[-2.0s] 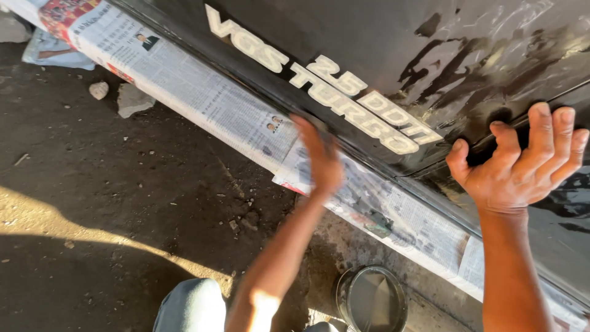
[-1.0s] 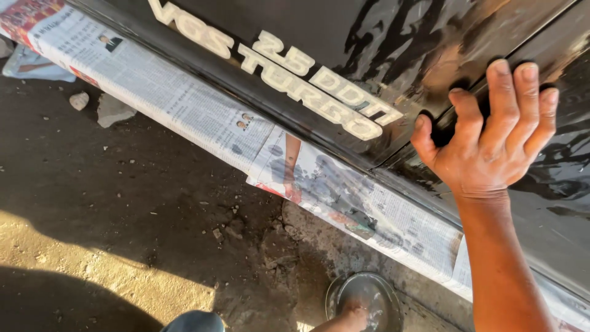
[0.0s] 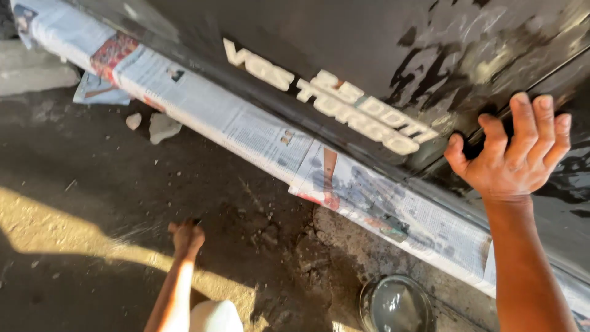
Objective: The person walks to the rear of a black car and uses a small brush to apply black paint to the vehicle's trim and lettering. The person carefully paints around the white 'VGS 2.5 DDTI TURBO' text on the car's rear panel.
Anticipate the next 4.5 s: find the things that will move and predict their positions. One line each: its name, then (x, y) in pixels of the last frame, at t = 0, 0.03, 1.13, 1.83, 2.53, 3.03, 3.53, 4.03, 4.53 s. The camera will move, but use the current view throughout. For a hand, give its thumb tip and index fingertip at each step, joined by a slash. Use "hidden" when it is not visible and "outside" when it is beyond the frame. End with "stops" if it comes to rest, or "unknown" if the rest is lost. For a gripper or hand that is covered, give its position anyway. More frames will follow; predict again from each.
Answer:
small grey piece of sandpaper: (192, 223) (187, 228) (234, 167) (328, 135) (301, 123) (333, 147) (376, 167) (369, 159) (316, 127)
left hand: (196, 224)/(201, 213) (194, 226)/(195, 212) (239, 170)/(235, 163) (339, 140)/(311, 133) (328, 139)/(295, 123) (357, 159)/(314, 139) (413, 202)/(366, 163) (379, 171)/(331, 150) (344, 143)/(301, 127)

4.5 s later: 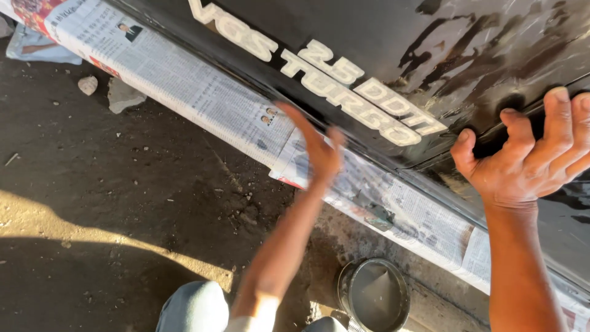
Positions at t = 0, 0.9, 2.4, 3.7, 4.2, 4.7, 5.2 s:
small grey piece of sandpaper: (306, 116) (285, 114) (226, 70) (283, 103) (269, 90) (361, 157) (349, 143)
left hand: (338, 137)/(289, 114) (316, 126)/(271, 105) (258, 83)/(222, 66) (311, 109)/(267, 90) (307, 102)/(262, 89) (391, 175)/(352, 144) (358, 140)/(312, 127)
right hand: (470, 137)/(511, 116) (466, 138)/(507, 117) (467, 138)/(504, 115) (463, 132)/(501, 110) (469, 137)/(499, 119) (460, 133)/(495, 108) (456, 129)/(494, 104)

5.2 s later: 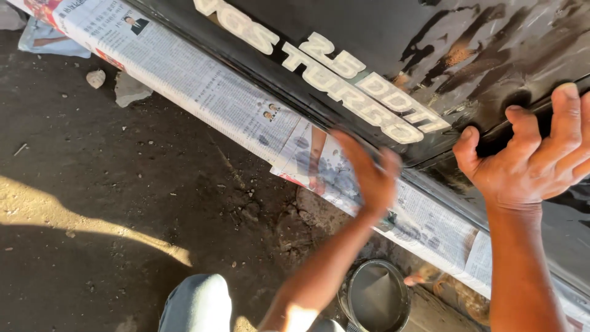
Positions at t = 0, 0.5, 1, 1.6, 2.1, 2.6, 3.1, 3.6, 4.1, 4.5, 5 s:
small grey piece of sandpaper: (360, 146) (351, 138) (366, 145) (297, 101) (296, 104) (272, 84) (294, 102) (328, 125) (330, 135) (272, 117) (340, 153)
left hand: (370, 143)/(323, 128) (344, 131)/(310, 120) (384, 154)/(342, 132) (319, 110)/(287, 96) (326, 128)/(292, 105) (303, 93)/(268, 83) (317, 107)/(278, 93) (340, 128)/(301, 110) (343, 137)/(310, 114) (266, 107)/(236, 71) (341, 134)/(296, 109)
right hand: (476, 135)/(519, 109) (481, 138)/(518, 116) (483, 136)/(518, 115) (470, 132)/(511, 110) (473, 133)/(513, 112) (473, 134)/(512, 115) (481, 144)/(511, 128) (482, 141)/(511, 124) (484, 143)/(515, 125) (481, 136)/(519, 117) (474, 139)/(509, 112)

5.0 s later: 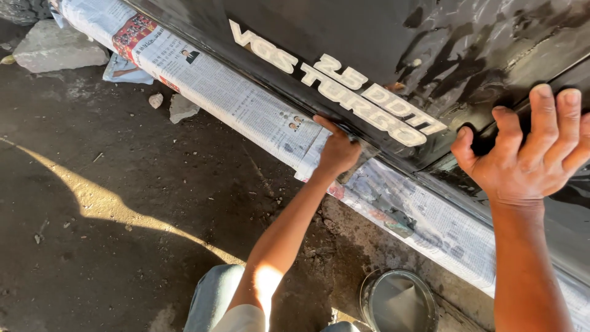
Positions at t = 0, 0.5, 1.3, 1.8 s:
small grey piece of sandpaper: (358, 157) (430, 213) (320, 211) (333, 207)
left hand: (358, 139)/(317, 116) (425, 212)/(399, 167) (312, 207)/(312, 205) (319, 205)/(318, 191)
right hand: (476, 136)/(507, 110) (482, 135)/(513, 111) (460, 136)/(505, 112) (421, 159)/(485, 112)

